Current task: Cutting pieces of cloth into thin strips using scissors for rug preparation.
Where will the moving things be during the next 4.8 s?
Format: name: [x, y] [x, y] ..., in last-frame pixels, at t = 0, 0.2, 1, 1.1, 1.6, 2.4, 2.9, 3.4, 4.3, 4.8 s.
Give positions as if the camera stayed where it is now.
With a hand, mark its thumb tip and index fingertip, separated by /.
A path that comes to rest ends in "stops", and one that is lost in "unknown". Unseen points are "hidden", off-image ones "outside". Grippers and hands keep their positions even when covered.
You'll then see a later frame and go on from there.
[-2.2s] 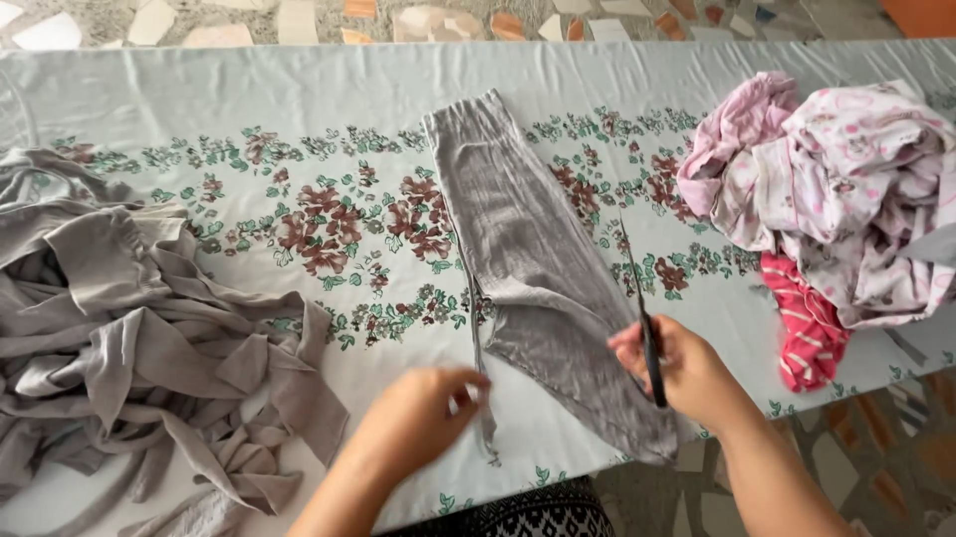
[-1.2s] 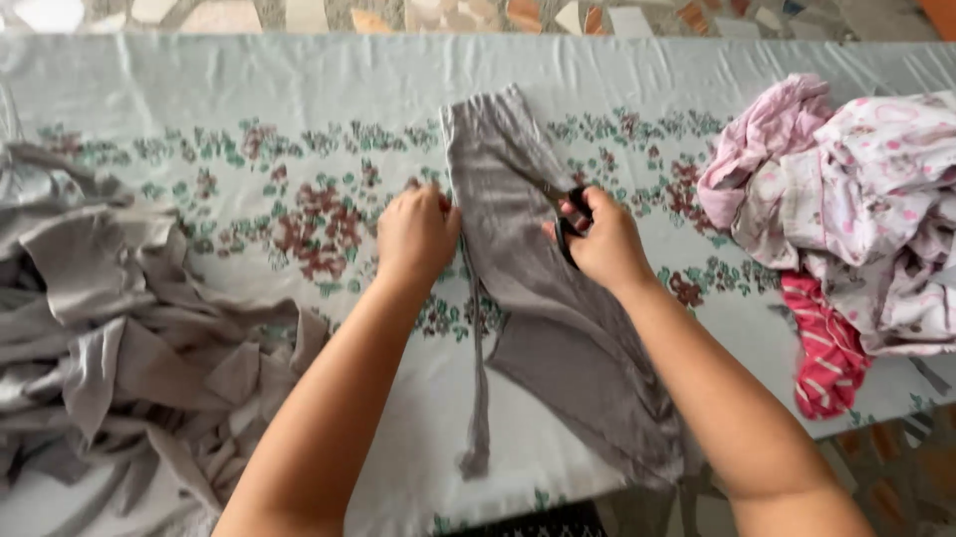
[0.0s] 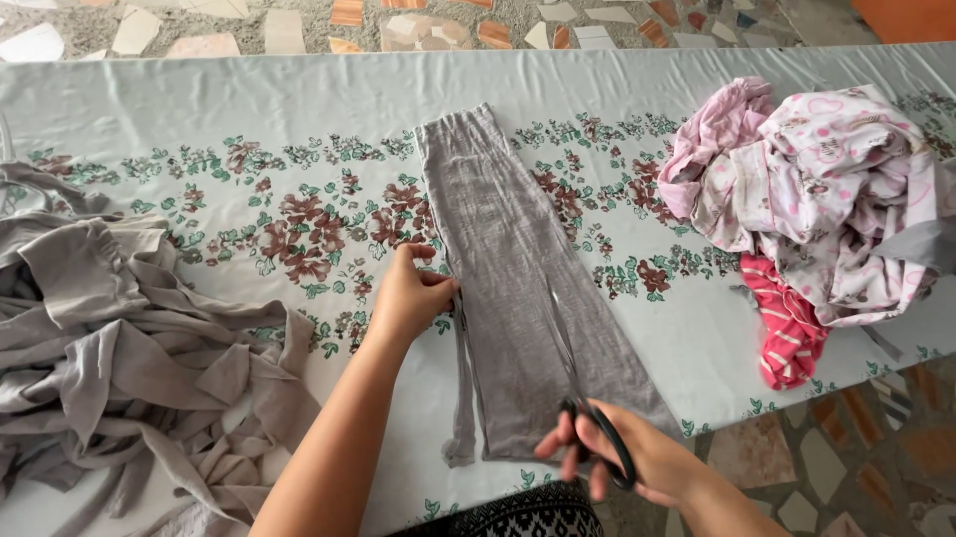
black-handled scissors: [580, 400] [526, 376] [482, 330] [484, 333] [476, 298] [472, 270] [472, 249] [468, 246] [459, 215] [460, 193]
grey cloth panel: [523, 298] [527, 288] [529, 276] [531, 276] [536, 275] [544, 272] [550, 266] [547, 258] [549, 334] [542, 319]
thin grey seam strip: [462, 365] [464, 369] [468, 354] [469, 354] [473, 375] [475, 364] [475, 358] [474, 355] [474, 343] [472, 335]
left hand: [452, 283]/[432, 256] [447, 282]/[429, 259] [455, 283]/[436, 269] [455, 284]/[436, 268] [462, 292]/[450, 255] [459, 298]/[452, 245] [456, 296]/[456, 249] [457, 296]/[460, 251] [456, 294]/[450, 241] [455, 295]/[451, 239]
right hand: [581, 418]/[565, 438] [542, 378]/[529, 432] [481, 324]/[482, 371] [480, 326]/[485, 372] [482, 287]/[475, 340] [482, 256]/[478, 309] [484, 235]/[477, 289] [477, 229]/[478, 274] [467, 204]/[465, 252] [470, 176]/[465, 230]

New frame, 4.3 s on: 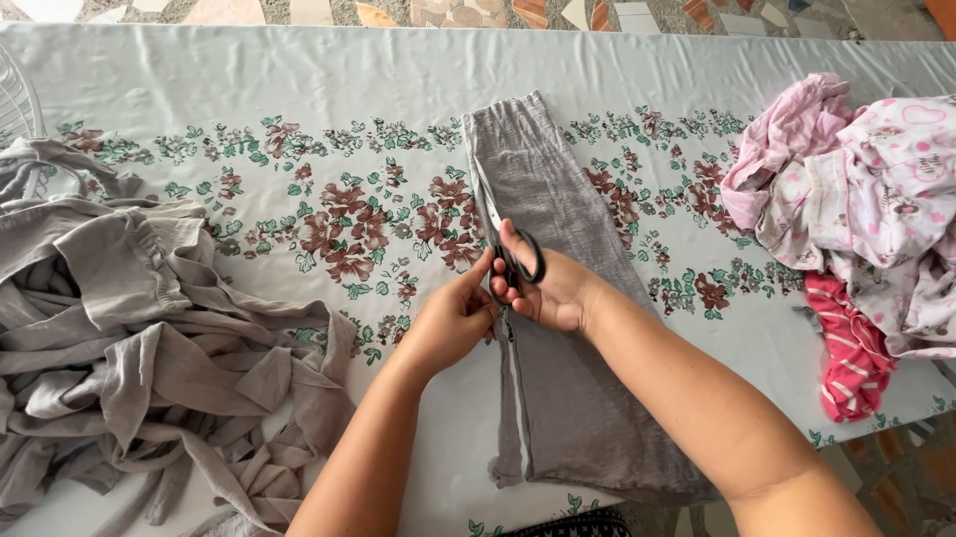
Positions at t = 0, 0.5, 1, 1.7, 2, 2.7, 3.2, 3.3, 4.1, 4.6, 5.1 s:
black-handled scissors: [499, 227] [502, 203] [506, 193] [498, 174] [494, 167] [485, 157] [492, 134] [520, 127] [920, 281] [456, 129] [501, 123]
grey cloth panel: [575, 351] [569, 335] [572, 332] [564, 325] [560, 323] [560, 316] [555, 314] [564, 317] [564, 317] [557, 367] [538, 300]
thin grey seam strip: [505, 365] [506, 358] [507, 354] [507, 347] [507, 346] [511, 347] [510, 346] [510, 349] hidden hidden [785, 256]
left hand: [489, 311]/[486, 252] [489, 313]/[486, 250] [491, 310]/[476, 243] [491, 311]/[476, 246] [492, 312]/[480, 248] [493, 313]/[485, 252] [498, 316]/[506, 283] [493, 312]/[498, 277] [505, 319]/[486, 315] [547, 340]/[541, 322] [470, 149]/[464, 149]
right hand: [510, 215]/[502, 266] [515, 186]/[504, 243] [521, 173]/[498, 231] [512, 154]/[489, 211] [510, 149]/[493, 204] [493, 136]/[485, 185] [501, 112]/[484, 164] [523, 97]/[498, 154] [868, 269]/[924, 258] [458, 174]/[468, 166] [480, 166]/[489, 156]

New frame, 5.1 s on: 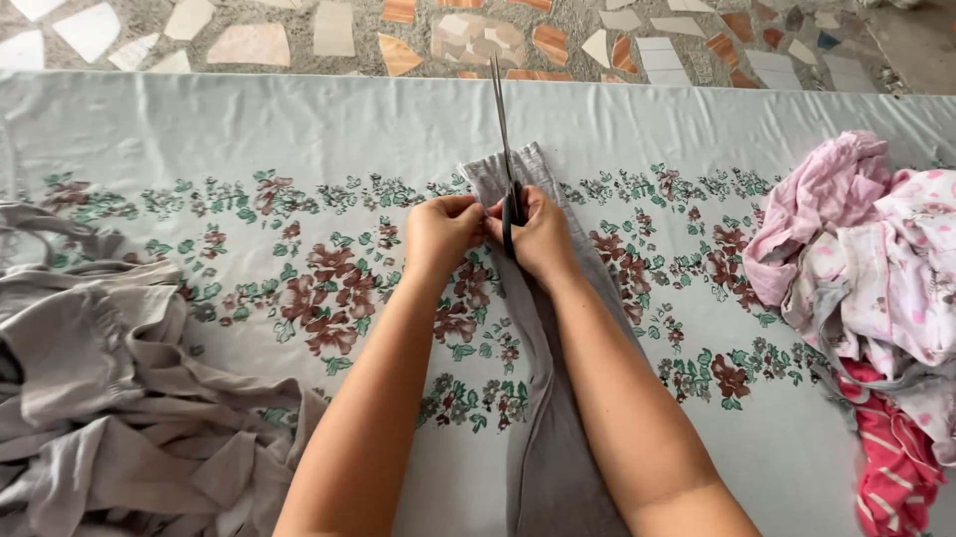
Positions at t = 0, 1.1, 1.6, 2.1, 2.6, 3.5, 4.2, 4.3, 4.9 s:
black-handled scissors: [509, 179] [576, 179] [560, 333] [646, 329] outside outside [715, 516] outside [535, 456]
grey cloth panel: [550, 351] [557, 348] [603, 325] [594, 374] [688, 277] [656, 70] [591, 364] [589, 351] [599, 352]
left hand: [475, 207]/[470, 204] [464, 212]/[466, 212] [463, 219]/[463, 209] [490, 220]/[478, 230] [405, 194]/[419, 194] [367, 4]/outside [446, 333]/[432, 312] [451, 332]/[435, 313] [436, 316]/[413, 299]
right hand: [486, 224]/[497, 213] [546, 191]/[562, 182] [569, 307]/[541, 356] [599, 350]/[636, 332] [900, 335]/[931, 324] outside outside outside [555, 448]/[542, 513]

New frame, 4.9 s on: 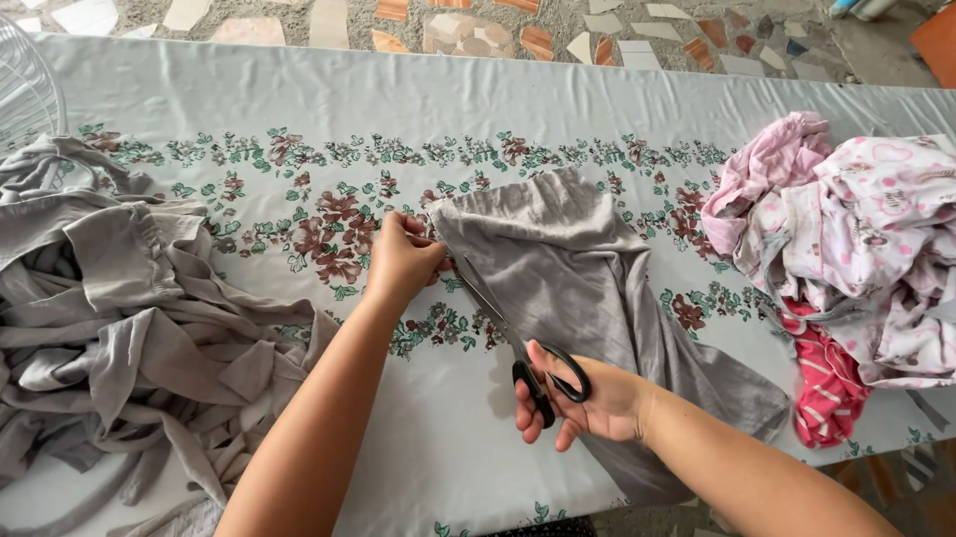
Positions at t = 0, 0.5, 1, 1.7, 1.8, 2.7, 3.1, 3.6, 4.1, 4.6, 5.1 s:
black-handled scissors: [520, 351] [497, 317] [494, 316] [484, 303] [478, 293] [467, 266] [456, 254] [462, 253] [626, 257] [525, 296] [517, 306]
grey cloth panel: [583, 306] [582, 298] [584, 299] [586, 298] [587, 298] [594, 293] [599, 298] [597, 300] [579, 327] [590, 294] [590, 290]
left hand: [438, 247]/[418, 232] [435, 245]/[412, 227] [443, 245]/[416, 227] [447, 249]/[418, 230] [447, 250]/[419, 231] [451, 253]/[426, 235] [453, 257]/[430, 239] [444, 258]/[425, 242] [483, 277]/[486, 256] [438, 211]/[432, 207] [445, 201]/[446, 201]
right hand: [536, 340]/[525, 399] [503, 308]/[500, 361] [496, 321]/[511, 363] [484, 300]/[490, 347] [484, 285]/[483, 341] [469, 256]/[473, 306] [464, 244]/[465, 295] [472, 235]/[471, 283] [585, 254]/[607, 247] [531, 299]/[518, 335] [523, 305]/[512, 345]

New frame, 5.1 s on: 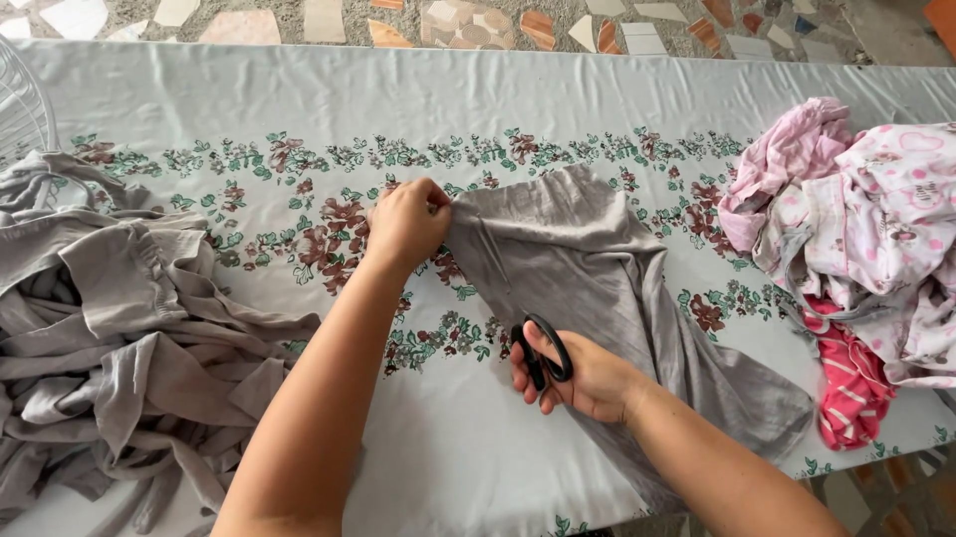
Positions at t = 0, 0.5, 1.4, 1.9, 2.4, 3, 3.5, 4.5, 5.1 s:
black-handled scissors: [523, 321] [491, 315] [450, 268] [541, 253] [746, 325] [737, 232] [632, 289] [725, 14] [727, 190]
grey cloth panel: [597, 298] [588, 300] [590, 298] [623, 325] [598, 338] [516, 242] [499, 261] [471, 97] [529, 199]
left hand: [444, 207]/[444, 206] [433, 198]/[429, 181] [419, 191]/[384, 190] [496, 275]/[494, 261] [521, 317]/[476, 279] [357, 88]/[289, 55] [443, 320]/[430, 318] [362, 126]/[369, 123] [421, 280]/[427, 281]
right hand: [529, 320]/[518, 362] [501, 314]/[492, 359] [452, 272]/[445, 315] [506, 262]/[510, 270] [723, 351]/[735, 330] [690, 237]/[717, 237] [621, 320]/[635, 294] [696, 28]/[718, 6] [696, 219]/[709, 204]

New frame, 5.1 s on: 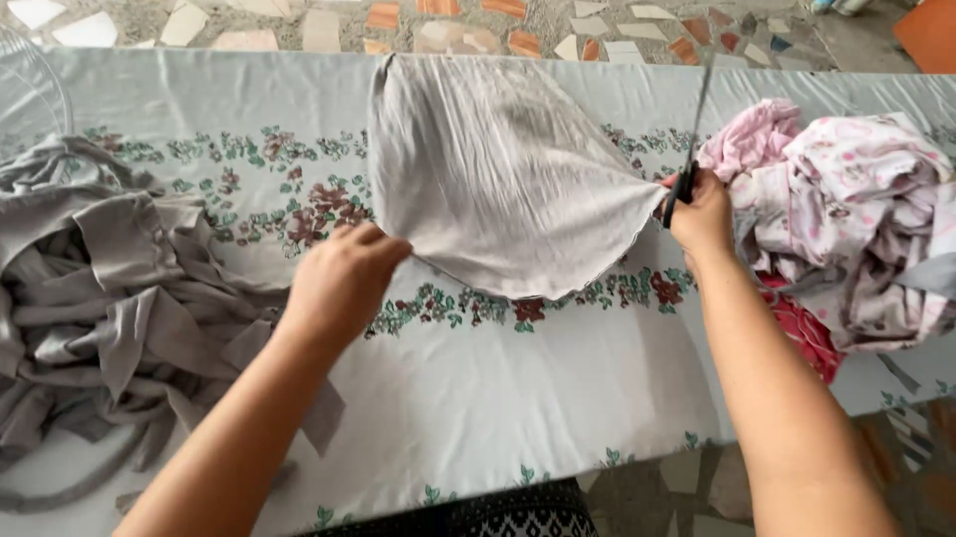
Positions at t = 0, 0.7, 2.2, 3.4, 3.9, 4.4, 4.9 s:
black-handled scissors: [687, 172] [445, 294] [619, 339] [643, 415] [619, 225] [530, 107] [519, 87]
grey cloth panel: [500, 179] [518, 192] [523, 222] [545, 248] [532, 247] [509, 230] [509, 223]
left hand: [401, 250]/[407, 252] [435, 271]/[436, 264] [464, 373]/[464, 371] [512, 308]/[507, 250] [453, 211]/[462, 186] [444, 142]/[412, 103] [462, 121]/[447, 94]
right hand: [661, 200]/[672, 186] [469, 338]/[473, 313] [647, 371]/[646, 349] [642, 438]/[649, 423] [597, 246]/[621, 243] [530, 135]/[545, 136] [528, 118]/[539, 112]

